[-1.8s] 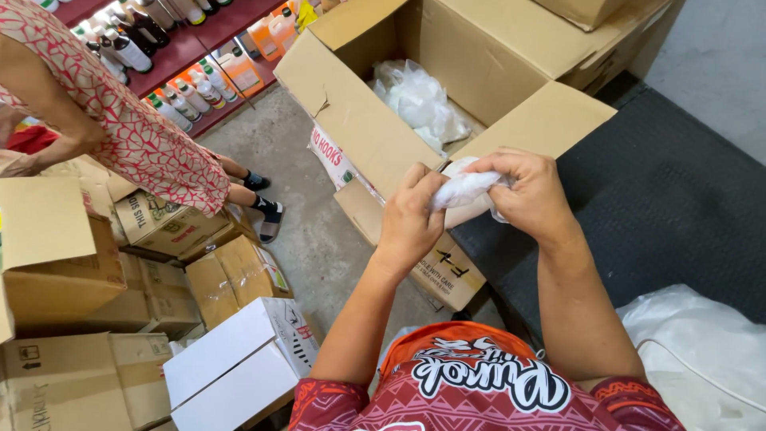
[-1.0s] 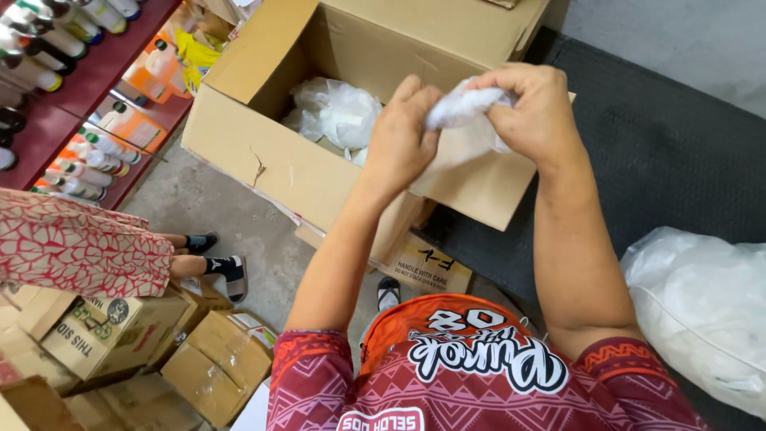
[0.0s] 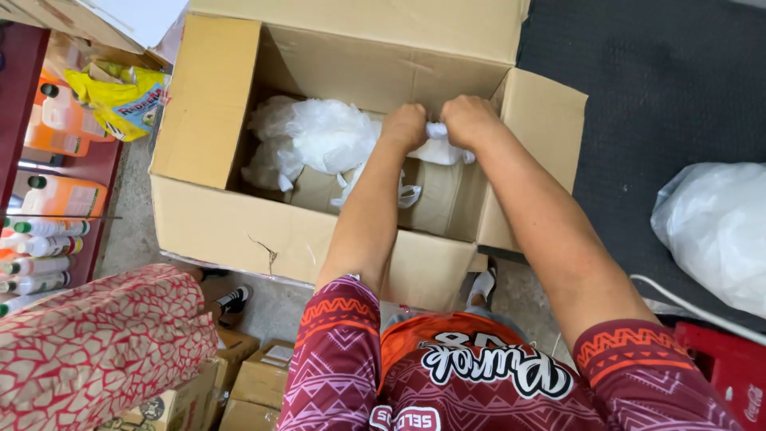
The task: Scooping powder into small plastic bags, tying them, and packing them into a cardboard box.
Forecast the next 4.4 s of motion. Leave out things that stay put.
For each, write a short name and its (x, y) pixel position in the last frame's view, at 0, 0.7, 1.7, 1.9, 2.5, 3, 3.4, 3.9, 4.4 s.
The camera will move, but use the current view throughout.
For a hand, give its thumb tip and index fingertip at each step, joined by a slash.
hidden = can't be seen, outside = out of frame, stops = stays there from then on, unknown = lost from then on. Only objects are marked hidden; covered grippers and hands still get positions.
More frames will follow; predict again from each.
small tied plastic bag of powder: (439, 146) (454, 150) (495, 167) (495, 167) hidden hidden hidden hidden hidden
left hand: (417, 126)/(420, 119) (435, 134)/(435, 104) (616, 251)/(635, 212) (694, 302)/(726, 265) outside outside outside outside outside
right hand: (457, 126)/(451, 123) (470, 123)/(459, 121) (626, 204)/(632, 195) (714, 252)/(724, 242) outside outside outside outside outside

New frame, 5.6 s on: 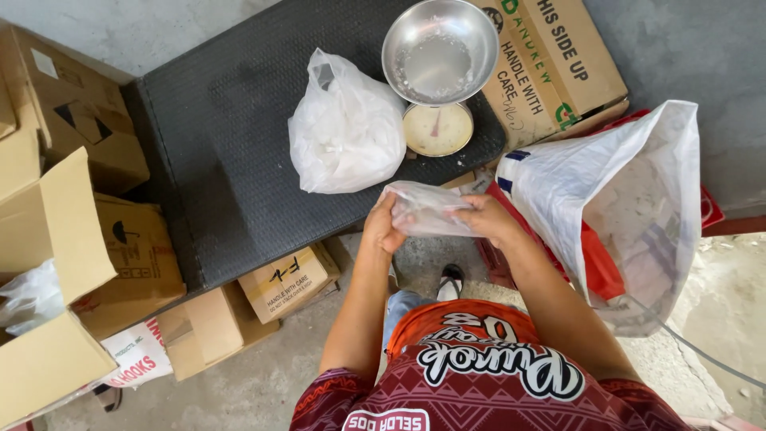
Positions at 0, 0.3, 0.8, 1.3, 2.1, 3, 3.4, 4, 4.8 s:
small open translucent plastic bag: (427, 210) (457, 207) (452, 190) (443, 194) (456, 135) (439, 76) (436, 76) (440, 60) (477, 75)
left hand: (392, 190)/(402, 186) (433, 217)/(433, 215) (414, 196)/(415, 192) (403, 181)/(402, 169) (415, 121)/(422, 103) (395, 81)/(404, 40) (408, 88)/(410, 42) (405, 83)/(412, 46) (603, 193)/(629, 165)
right hand: (452, 213)/(448, 208) (497, 178)/(492, 172) (489, 171)/(485, 157) (479, 177)/(474, 171) (486, 145)/(485, 138) (480, 80)/(468, 42) (473, 74)/(457, 36) (417, 99)/(412, 90) (714, 250)/(727, 244)

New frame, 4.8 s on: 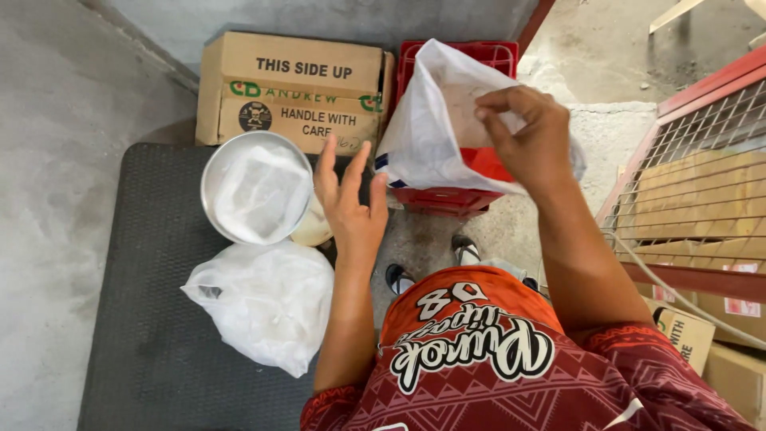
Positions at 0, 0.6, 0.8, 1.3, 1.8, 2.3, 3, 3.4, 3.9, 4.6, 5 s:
red plastic scoop: (485, 164) (484, 150) (478, 147) (487, 125) (493, 119) (477, 102) (480, 123) (475, 120) (466, 124) (482, 127) (523, 115)
left hand: (382, 173)/(366, 146) (478, 142)/(472, 123) (463, 144)/(455, 134) (468, 141)/(464, 142) (464, 142)/(458, 146) (463, 147)/(456, 149) (459, 155)/(452, 158) (459, 157)/(452, 158) (460, 156)/(453, 158) (458, 160)/(450, 161) (454, 159)/(447, 145)
right hand: (480, 116)/(478, 106) (507, 156)/(492, 134) (508, 152)/(497, 135) (507, 128)/(504, 117) (505, 120)/(502, 109) (488, 115)/(484, 107) (494, 128)/(496, 120) (492, 128)/(495, 115) (479, 131)/(481, 118) (504, 138)/(512, 125) (554, 132)/(569, 123)

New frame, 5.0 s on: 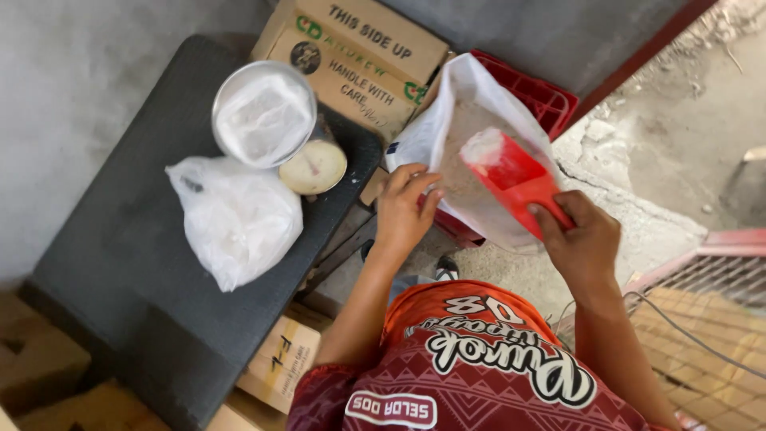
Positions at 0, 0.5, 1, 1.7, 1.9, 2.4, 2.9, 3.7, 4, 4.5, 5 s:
small open translucent plastic bag: (263, 117) (263, 117) (246, 127) (262, 124) (249, 126) (260, 118) stops
red plastic scoop: (516, 180) (408, 154) (243, 132) (224, 118) (211, 104) (331, 121) (508, 144) (473, 161) (468, 158) (475, 147) (463, 147)
left hand: (438, 192)/(437, 177) (312, 173)/(298, 154) (219, 166)/(198, 144) (210, 154)/(194, 131) (196, 151)/(173, 127) (280, 170)/(257, 144) (410, 193)/(401, 172) (445, 165)/(443, 139) (437, 142)/(428, 112) (432, 136)/(431, 123) (430, 133)/(433, 125)
right hand: (535, 207)/(552, 204) (436, 182)/(451, 183) (263, 146)/(275, 137) (237, 126)/(239, 115) (234, 118)/(235, 102) (355, 133)/(369, 129) (536, 166)/(552, 171) (482, 189)/(491, 171) (474, 178)/(479, 160) (481, 170)/(483, 165) (468, 152)/(470, 151)

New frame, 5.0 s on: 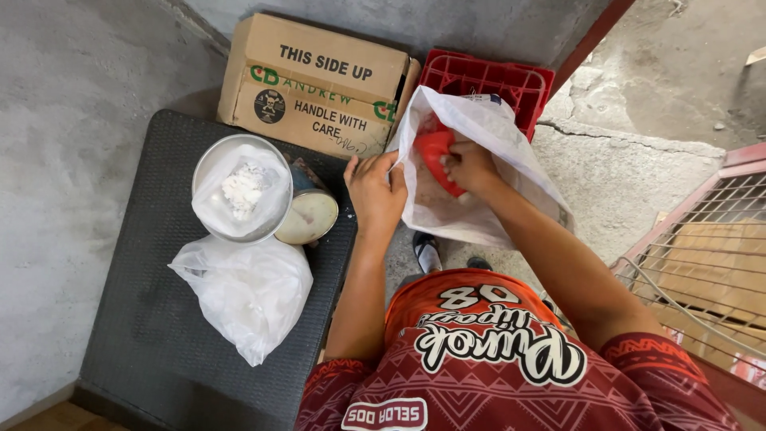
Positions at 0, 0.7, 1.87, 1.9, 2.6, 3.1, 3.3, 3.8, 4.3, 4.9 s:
small open translucent plastic bag: (241, 190) (241, 190) (241, 190) (241, 190) (241, 190) (241, 190) (241, 190) (206, 190) (215, 187) (202, 196)
red plastic scoop: (438, 156) (466, 158) (460, 178) (460, 179) (485, 219) (428, 229) (369, 235) (203, 208) (171, 200) (162, 202)
left hand: (399, 166)/(399, 156) (398, 166)/(399, 156) (420, 177)/(406, 154) (420, 179)/(406, 156) (417, 240)/(398, 221) (355, 271)/(333, 255) (292, 273)/(267, 260) (185, 233)/(165, 221) (183, 227)/(163, 201) (181, 227)/(150, 204)
right hand: (445, 160)/(446, 157) (482, 165)/(480, 154) (483, 197)/(484, 176) (484, 200)/(485, 180) (524, 227)/(518, 207) (473, 237)/(466, 216) (409, 239)/(401, 219) (203, 201)/(201, 180) (165, 182)/(171, 177) (166, 194)/(170, 184)

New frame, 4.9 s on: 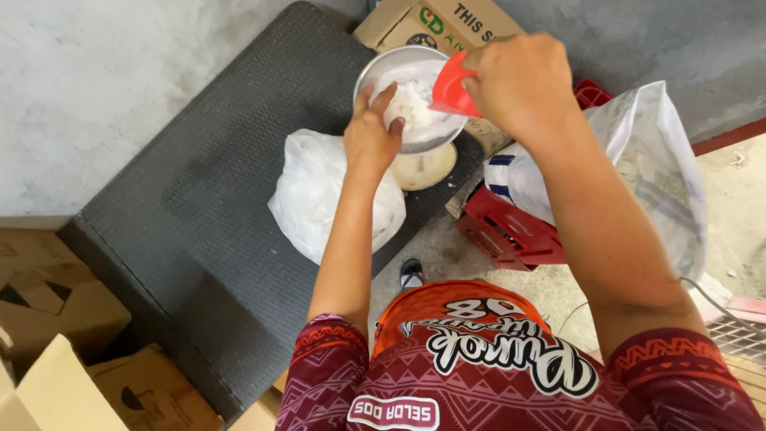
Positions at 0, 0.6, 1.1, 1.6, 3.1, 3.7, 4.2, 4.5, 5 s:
red plastic scoop: (455, 87) (662, 152) outside (650, 236) (646, 201) (646, 203) (690, 262) (745, 271) (706, 255)
left hand: (397, 122)/(392, 83) (568, 203)/(572, 180) (659, 232)/(659, 214) (675, 246)/(700, 214) (667, 249)/(683, 219) (667, 248)/(683, 217) (664, 249)/(679, 218) (659, 261)/(674, 230) (565, 261)/(571, 233)
right hand: (473, 81)/(479, 74) (712, 164)/(720, 148) outside (672, 255)/(672, 241) (660, 214)/(664, 207) (653, 218)/(662, 206) (711, 292)/(722, 286) outside (733, 286)/(753, 284)

